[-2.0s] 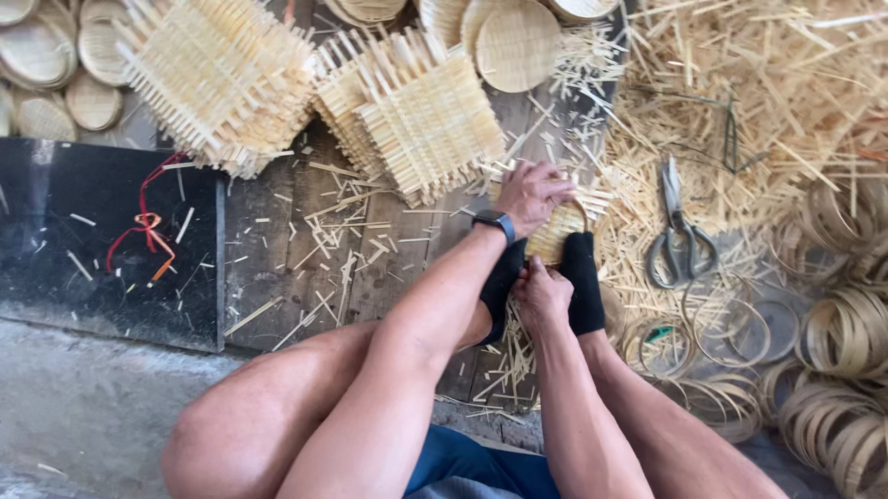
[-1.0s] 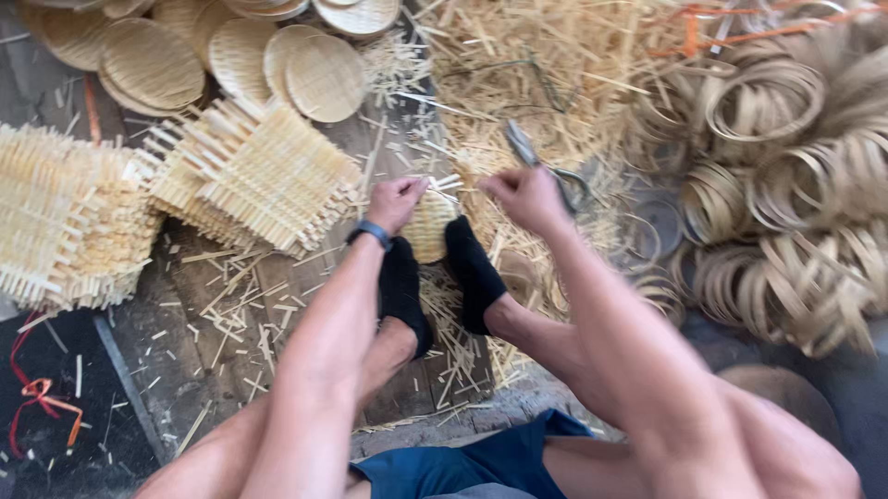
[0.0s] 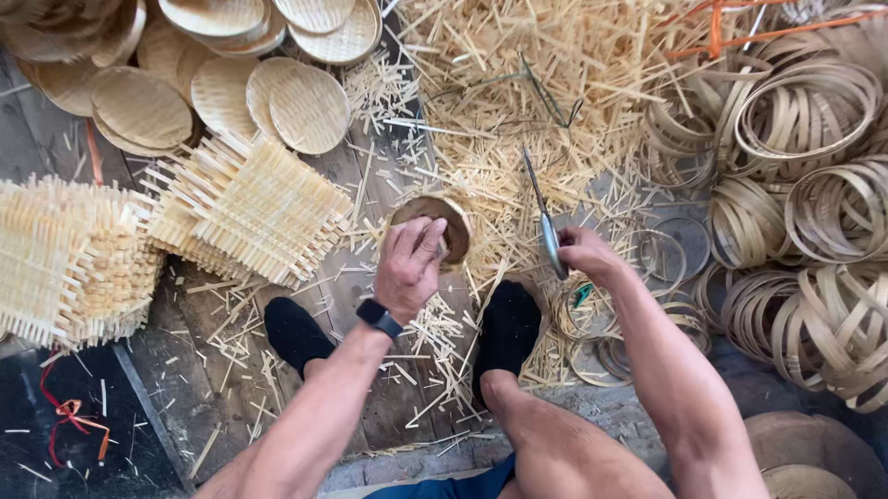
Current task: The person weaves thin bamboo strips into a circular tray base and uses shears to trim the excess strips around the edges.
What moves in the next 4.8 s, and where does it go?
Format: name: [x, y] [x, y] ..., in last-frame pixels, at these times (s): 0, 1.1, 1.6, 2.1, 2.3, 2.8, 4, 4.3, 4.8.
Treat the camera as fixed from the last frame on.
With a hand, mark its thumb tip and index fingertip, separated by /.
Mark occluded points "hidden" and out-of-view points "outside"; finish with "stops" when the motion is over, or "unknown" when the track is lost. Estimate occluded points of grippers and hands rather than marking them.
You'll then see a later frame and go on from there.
large metal shears: [547, 229] [494, 236] [529, 231] [507, 235] [486, 233] [491, 236] [505, 239] [491, 237] [489, 238]
wooden disc mold with block handle: [429, 230] [416, 236] [417, 240] [417, 244] [423, 246] [433, 251] [422, 257] [413, 257] [411, 260]
round woven bamboo tray with rim: [431, 229] [416, 235] [417, 238] [417, 242] [423, 245] [433, 251] [422, 257] [413, 257] [411, 260]
left hand: [434, 260]/[443, 227] [434, 251]/[400, 235] [428, 256]/[398, 223] [436, 260]/[410, 223] [441, 258]/[421, 220] [444, 269]/[423, 234] [420, 279]/[424, 243] [432, 286]/[422, 243] [423, 280]/[423, 246]
right hand: [554, 261]/[549, 249] [529, 251]/[536, 235] [536, 241]/[561, 231] [533, 240]/[547, 233] [501, 248]/[525, 226] [509, 252]/[532, 229] [518, 249]/[548, 231] [524, 240]/[533, 232] [527, 237]/[534, 234]

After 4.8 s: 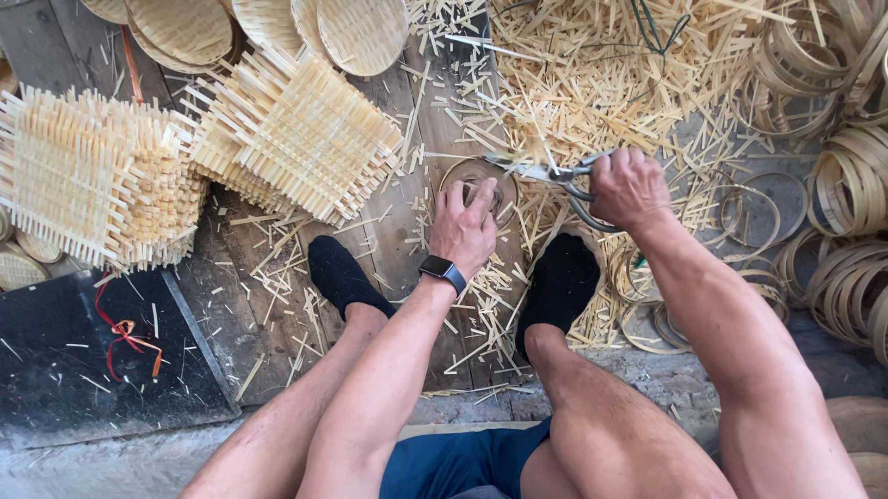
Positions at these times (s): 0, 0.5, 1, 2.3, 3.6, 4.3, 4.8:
large metal shears: [562, 176] [550, 173] [554, 189] [569, 179] [632, 143] stops
wooden disc mold with block handle: [477, 193] [476, 193] [473, 196] [480, 209] [493, 216] stops
round woven bamboo tray with rim: [477, 193] [476, 193] [473, 196] [480, 209] [493, 214] stops
left hand: [488, 216]/[493, 178] [480, 214]/[467, 175] [480, 217]/[468, 179] [465, 231]/[493, 205] [466, 203]/[456, 194] [469, 239]/[462, 229] [465, 235]/[458, 228]
right hand: [607, 178]/[614, 174] [592, 171]/[601, 162] [562, 209]/[598, 178] [600, 182]/[621, 183] [525, 193]/[526, 188] [532, 223]/[537, 224] [531, 218]/[536, 217]

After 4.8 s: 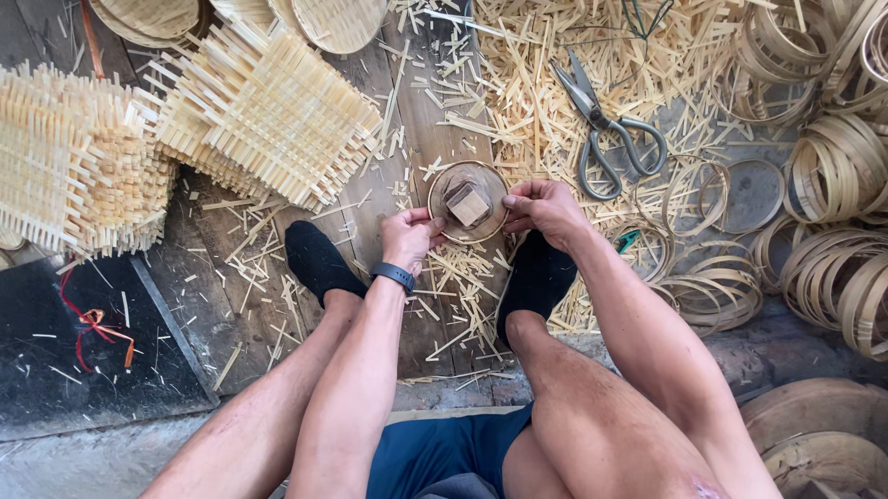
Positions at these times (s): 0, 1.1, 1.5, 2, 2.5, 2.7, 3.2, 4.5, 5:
wooden disc mold with block handle: [469, 202] [486, 194] [513, 185] [466, 189] [447, 180] [448, 177] hidden hidden hidden
round woven bamboo tray with rim: [469, 202] [449, 183] outside hidden hidden hidden hidden hidden hidden
woven bamboo mat tray base: [297, 122] [297, 122] [297, 122] [297, 122] [279, 106] [271, 112] [442, 186] [452, 209] [452, 209]
thin bamboo rim ring: [694, 198] [694, 198] [694, 198] [694, 198] [694, 198] [694, 198] [694, 198] hidden [584, 257]
left hand: [441, 220]/[435, 213] [426, 163]/[432, 153] outside [452, 183]/[438, 165] [324, 170]/[294, 132] [277, 147]/[266, 115] [440, 244]/[444, 221] [376, 165]/[346, 154] [538, 212]/[561, 212]
right hand: [506, 201]/[511, 200] [514, 187]/[491, 208] [548, 180]/[518, 199] [501, 176]/[485, 175] [483, 187]/[477, 185] [494, 181]/[488, 178] [487, 177]/[488, 167] [708, 209]/[709, 210] [565, 291]/[568, 242]

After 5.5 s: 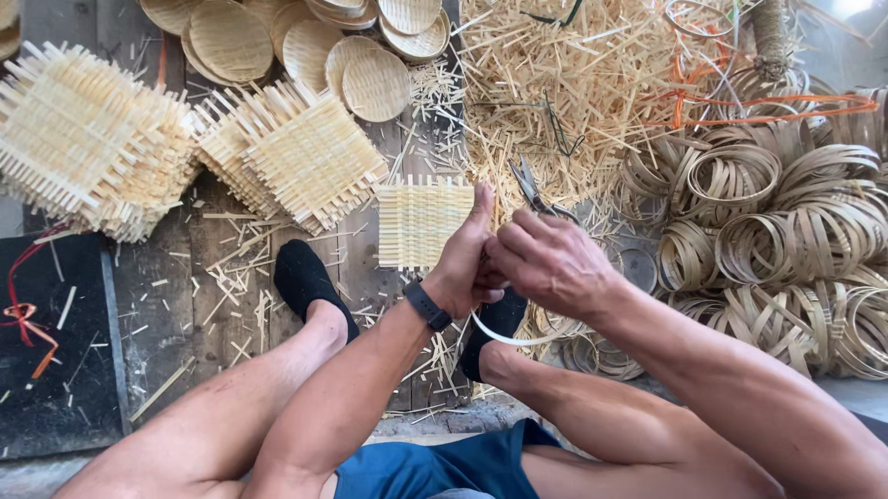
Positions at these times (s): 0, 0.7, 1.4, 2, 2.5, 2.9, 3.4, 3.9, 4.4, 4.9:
woven bamboo mat tray base: [423, 225] [423, 225] [423, 225] [423, 225] [423, 225] [423, 225] [423, 225] [408, 213] [425, 210] [414, 211]
thin bamboo rim ring: [516, 302] [474, 200] [452, 230] [424, 215] [407, 223] [408, 224] [409, 228] [409, 230] [422, 231] [408, 238]
left hand: [472, 188]/[478, 254] [409, 163]/[428, 173] [422, 181]/[431, 207] [382, 180]/[381, 189] [375, 220]/[370, 213] [376, 220]/[368, 217] [375, 225]/[368, 217] [377, 222]/[371, 218] [416, 190]/[415, 192] [406, 197]/[402, 206]
right hand: [507, 269]/[496, 247] [538, 167]/[505, 178] [489, 188]/[484, 217] [459, 202]/[464, 197] [440, 214]/[443, 208] [441, 214]/[446, 209] [439, 220]/[445, 214] [436, 215]/[447, 217] [406, 256]/[402, 273] [434, 219]/[436, 227]

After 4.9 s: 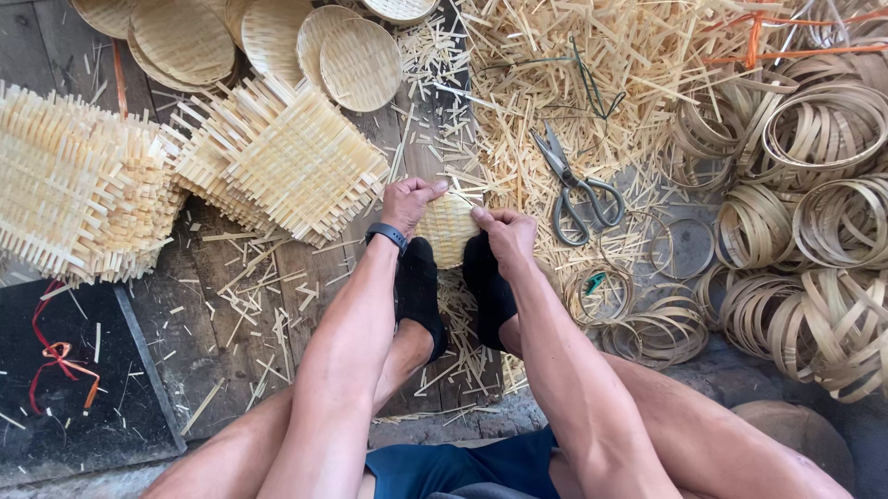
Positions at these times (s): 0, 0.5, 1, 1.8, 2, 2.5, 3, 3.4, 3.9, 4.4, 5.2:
large metal shears: [572, 184] [572, 184] [567, 184] [534, 215] [529, 217] [533, 214] [532, 210] [527, 209] [528, 214] [520, 209] [524, 216]
wooden disc mold with block handle: hidden [470, 187] [457, 225] [458, 214] [455, 213] [458, 213] [458, 216] [462, 217] [460, 220] [463, 225] [456, 226]
woven bamboo mat tray base: [450, 226] [517, 236] [522, 208] [513, 183] [508, 186] [507, 178] [508, 182] [515, 179] [515, 181] [513, 189] [508, 189]
thin bamboo rim ring: [450, 229] [453, 226] [457, 223] [458, 212] [455, 212] [458, 211] [458, 215] [462, 216] [460, 219] [463, 224] [456, 226]
left hand: [444, 185]/[440, 194] [458, 211]/[456, 211] [472, 235]/[448, 195] [458, 234]/[461, 195] [456, 234]/[458, 195] [473, 230]/[454, 193] [465, 231]/[455, 199] [478, 235]/[464, 202] [477, 233]/[466, 204] [470, 236]/[455, 209] [468, 240]/[452, 210]
right hand: [476, 209]/[479, 216] [691, 177]/[702, 186] [565, 227]/[592, 202] [538, 238]/[566, 217] [552, 230]/[564, 225] [554, 222]/[564, 216] [553, 220]/[570, 213] [551, 217]/[563, 209] [534, 234]/[561, 211] stops

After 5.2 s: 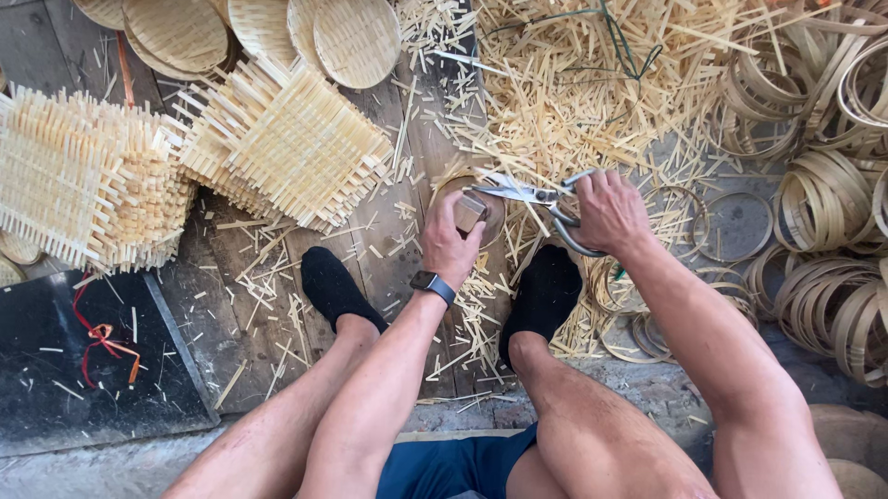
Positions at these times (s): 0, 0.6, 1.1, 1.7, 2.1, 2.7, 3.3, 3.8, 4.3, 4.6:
large metal shears: [548, 198] [533, 196] [538, 197] [571, 189] [600, 162] stops
wooden disc mold with block handle: [468, 212] [472, 215] [469, 215] [470, 217] [482, 225] [485, 215] [490, 220] [503, 233] [497, 219] [484, 214]
woven bamboo mat tray base: [468, 212] [472, 215] [469, 215] [470, 217] [482, 224] [485, 215] [494, 211] [462, 223] hidden hidden
thin bamboo rim ring: [468, 212] [472, 215] [469, 215] [470, 217] [482, 224] [485, 215] [494, 211] [462, 223] hidden hidden
left hand: [482, 226]/[463, 195] [490, 230]/[492, 198] [479, 233]/[476, 196] [468, 239]/[487, 204] [463, 204]/[460, 193] [454, 206]/[453, 206] [469, 239]/[467, 218] [438, 186]/[451, 187] [403, 126]/[405, 140] [462, 203]/[456, 192]
right hand: [558, 213]/[589, 184] [550, 214]/[578, 189] [567, 204]/[582, 192] [584, 205]/[613, 209] [523, 214]/[530, 200] [516, 226]/[517, 231] [504, 226]/[505, 227] [525, 224]/[509, 238] [523, 218]/[499, 229] [508, 203]/[494, 206]

